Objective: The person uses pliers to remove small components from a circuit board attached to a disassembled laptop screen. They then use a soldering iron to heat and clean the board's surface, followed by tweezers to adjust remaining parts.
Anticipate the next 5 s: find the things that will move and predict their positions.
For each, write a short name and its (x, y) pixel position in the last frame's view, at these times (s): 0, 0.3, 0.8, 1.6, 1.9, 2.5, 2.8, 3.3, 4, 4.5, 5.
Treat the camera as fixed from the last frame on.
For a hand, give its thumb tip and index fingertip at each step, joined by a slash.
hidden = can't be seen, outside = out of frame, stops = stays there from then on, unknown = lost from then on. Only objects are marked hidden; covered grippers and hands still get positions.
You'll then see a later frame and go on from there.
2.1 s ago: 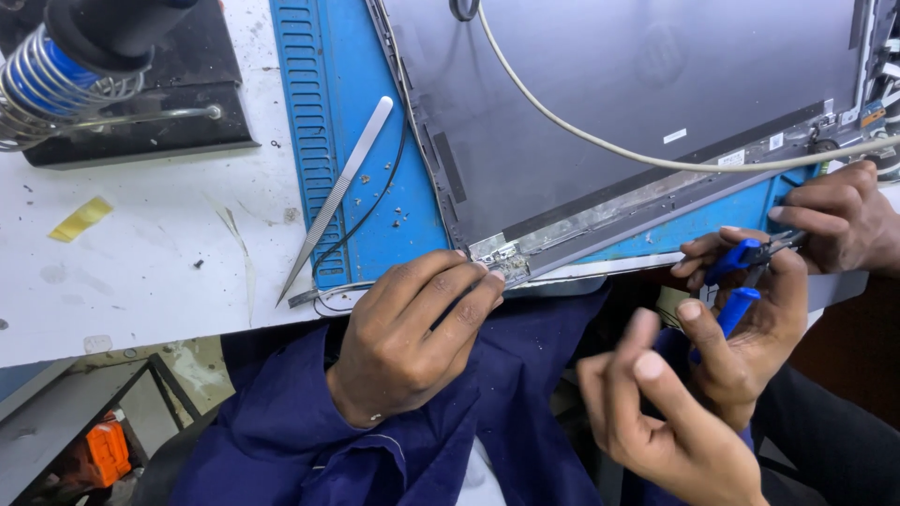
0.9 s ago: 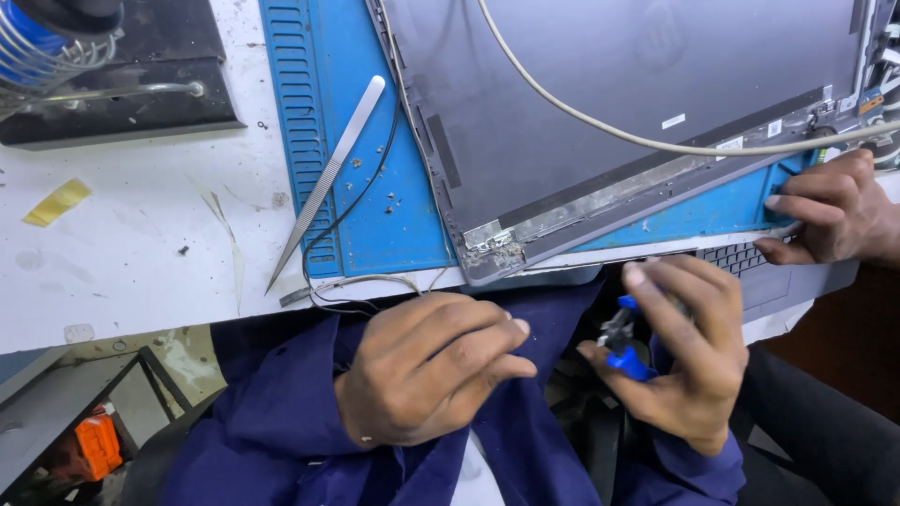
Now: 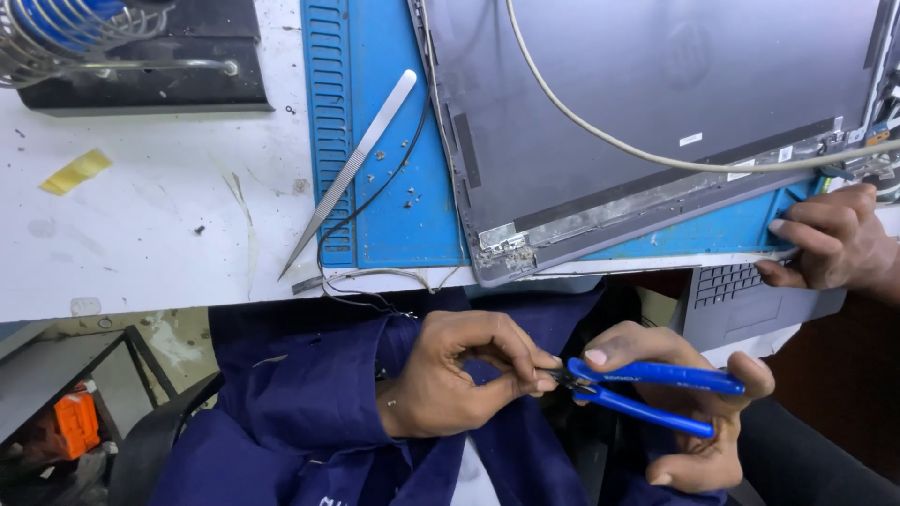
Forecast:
blue-handled cutting pliers: (633, 388) (674, 348) (784, 285) (750, 330) (785, 288) (649, 486) (541, 462) (472, 450) outside outside outside
left hand: (555, 386)/(530, 377) (529, 344)/(517, 341) (575, 306)/(549, 286) (470, 221)/(514, 184) (428, 261)/(503, 171) (628, 450)/(684, 453) (553, 437)/(565, 407) (530, 433)/(497, 435) outside/(101, 488) unknown
right hand: (659, 471)/(739, 359) (745, 384)/(773, 320) outside/(892, 238) outside/(851, 297) outside/(857, 222) outside/(669, 432) (645, 505)/(644, 387) outside/(625, 415) unknown

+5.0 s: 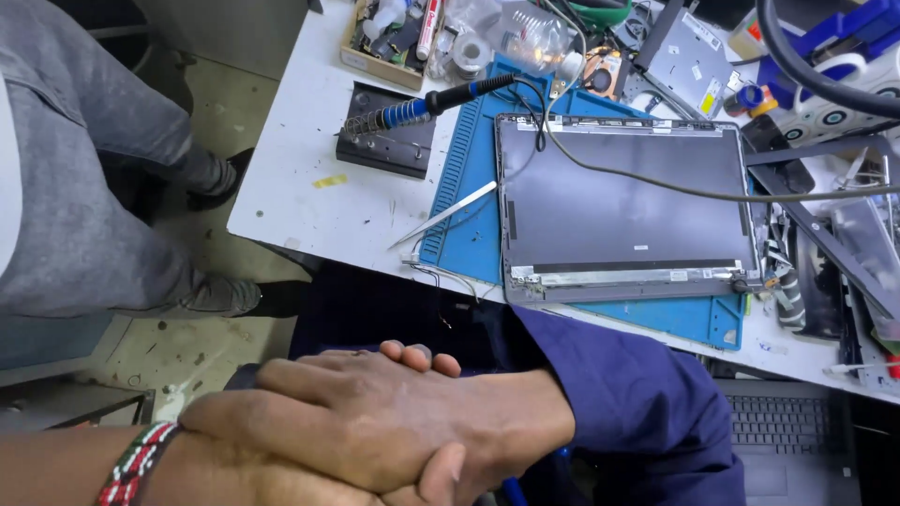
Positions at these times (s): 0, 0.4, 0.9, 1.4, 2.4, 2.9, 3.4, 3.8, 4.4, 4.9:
blue-handled cutting pliers: (516, 491) (501, 422) (501, 411) (506, 412) (518, 388) (503, 356) (508, 363) (504, 365) (505, 353) (516, 362)
blue and black soldering iron: (427, 104) (427, 104) (427, 104) (483, 120) (665, 246) (644, 249) (574, 232) (619, 208) (646, 215) (654, 155)
left hand: (483, 206)/(473, 190) (573, 257)/(560, 245) (228, 169)/(236, 163) (511, 408)/(534, 380) (536, 371)/(542, 370) (528, 336)/(520, 340) (534, 350)/(528, 336) (524, 346)/(525, 341) (537, 348)/(523, 322) (542, 355)/(538, 329)
right hand: (462, 340)/(439, 237) (393, 339)/(372, 239) (461, 170)/(471, 164) (498, 105)/(480, 104) (660, 241)/(667, 225) (627, 250)/(640, 233) (591, 227)/(571, 217) (611, 208)/(612, 192) (637, 216)/(640, 194) (678, 143)/(643, 137)

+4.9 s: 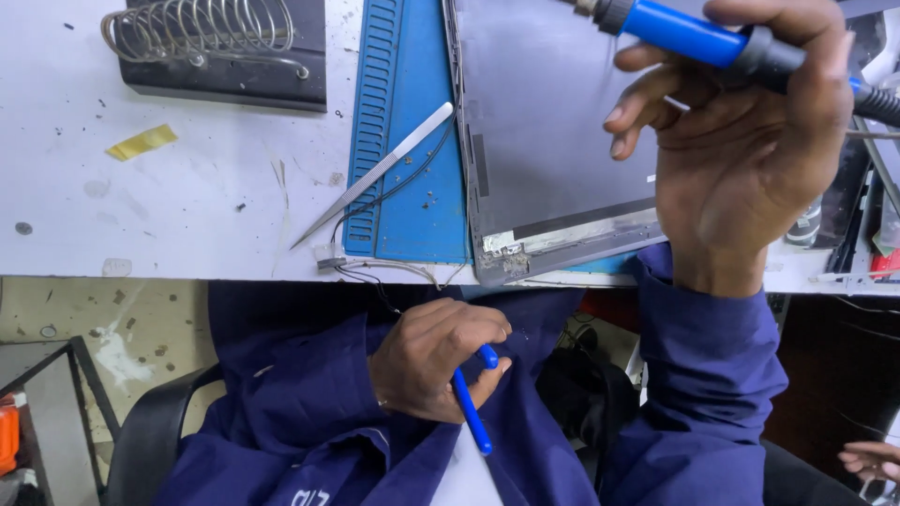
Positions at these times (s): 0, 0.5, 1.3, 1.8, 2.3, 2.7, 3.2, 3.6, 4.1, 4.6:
blue-handled cutting pliers: (471, 382) (481, 402) (488, 404) (502, 352) (671, 280) (584, 290) (574, 279) (544, 307) (582, 288) (550, 276)
blue and black soldering iron: (717, 46) (543, 12) (384, 29) (375, 46) stops
left hand: (506, 357)/(500, 339) (521, 389)/(516, 361) (513, 376)/(532, 339) (548, 376)/(493, 324) (517, 313)/(489, 298) (490, 269)/(483, 273) (481, 257)/(481, 271) (481, 268)/(480, 271) stops
right hand: (815, 60)/(714, 16) (693, 63)/outside (414, 103)/outside (526, 462)/(504, 315) (662, 338)/(764, 204) (551, 347)/(642, 257) (541, 322)/(617, 241) (502, 343)/(581, 289) (541, 337)/(645, 263) (525, 318)/(597, 250)

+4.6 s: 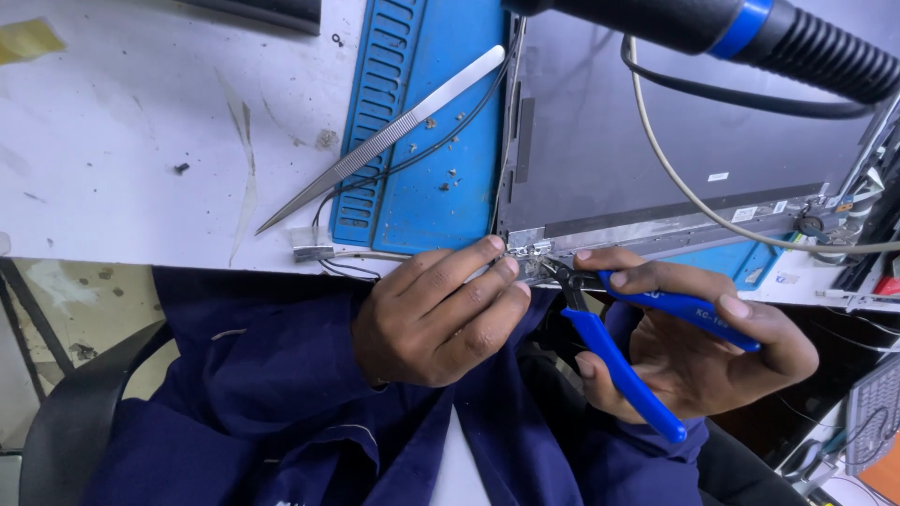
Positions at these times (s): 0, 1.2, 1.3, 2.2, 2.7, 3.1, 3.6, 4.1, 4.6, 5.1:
blue-handled cutting pliers: (633, 326) (637, 346) (630, 343) (644, 320) (673, 325) (780, 376) (790, 379) (766, 371) (718, 409) (521, 438)
left hand: (526, 288)/(524, 296) (523, 272)/(528, 297) (523, 274)/(527, 295) (526, 289)/(527, 298) (527, 273)/(531, 297) (546, 286)/(550, 278) (559, 308)/(557, 288) (566, 281)/(566, 282) (596, 383)/(591, 358) (540, 448)/(558, 371)
right hand: (582, 360)/(723, 321) (560, 355)/(720, 344) (550, 345)/(712, 342) (586, 320)/(720, 301) (654, 307)/(697, 308) (746, 370)/outside (739, 384)/outside (706, 392)/(875, 330) (661, 443)/(791, 374) outside/(504, 445)

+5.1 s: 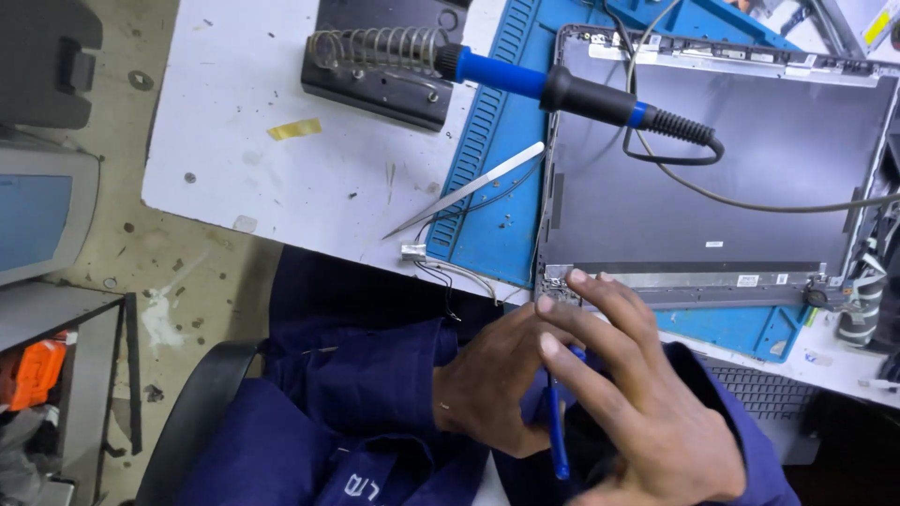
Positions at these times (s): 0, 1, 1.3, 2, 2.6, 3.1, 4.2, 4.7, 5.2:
blue-handled cutting pliers: (557, 394) (522, 407) (530, 374) (527, 363) (528, 363) (525, 361) (527, 361) stops
long silver tweezers: (468, 188) (689, 344) (778, 416) (713, 346) (712, 344) (717, 345) (725, 344) (693, 340) (716, 345)
left hand: (572, 409)/(584, 336) (543, 369)/(549, 363) (560, 355)/(548, 341) (568, 345)/(550, 332) stops
right hand: outside/(544, 339) (656, 373)/(655, 364) (754, 397)/(788, 362) (636, 318)/(618, 311) (636, 317)/(617, 311) (644, 319)/(622, 312) (644, 317)/(622, 307) (629, 303)/(610, 278) (650, 318)/(646, 311)

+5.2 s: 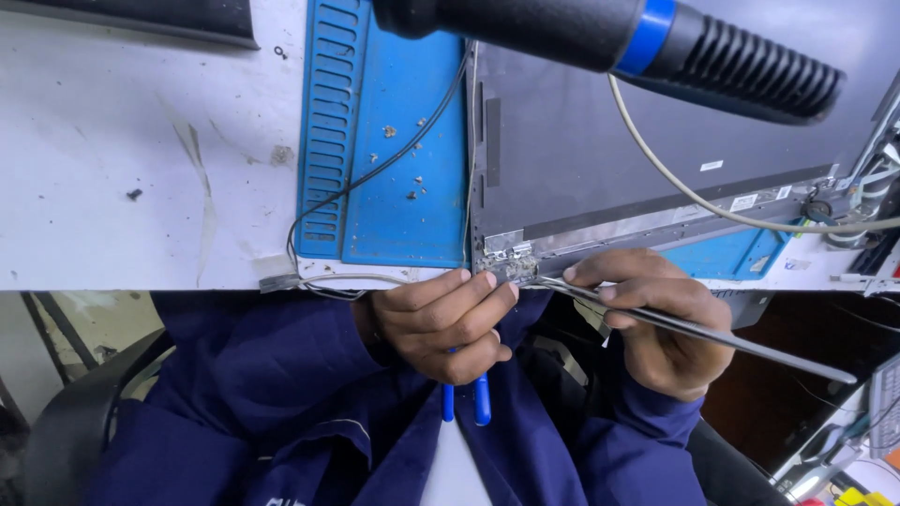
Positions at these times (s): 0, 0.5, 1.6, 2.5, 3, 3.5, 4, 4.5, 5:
long silver tweezers: (696, 330) (707, 340) (706, 380) (690, 333) (692, 327) (690, 329) (692, 323) (695, 313) (706, 318)
right hand: (615, 316)/(610, 301) (624, 317)/(614, 303) (621, 355)/(607, 325) (612, 314)/(606, 304) (614, 313)/(608, 302) (610, 305)/(603, 303) (609, 310)/(605, 299) (612, 299)/(605, 294) (617, 302)/(610, 297)

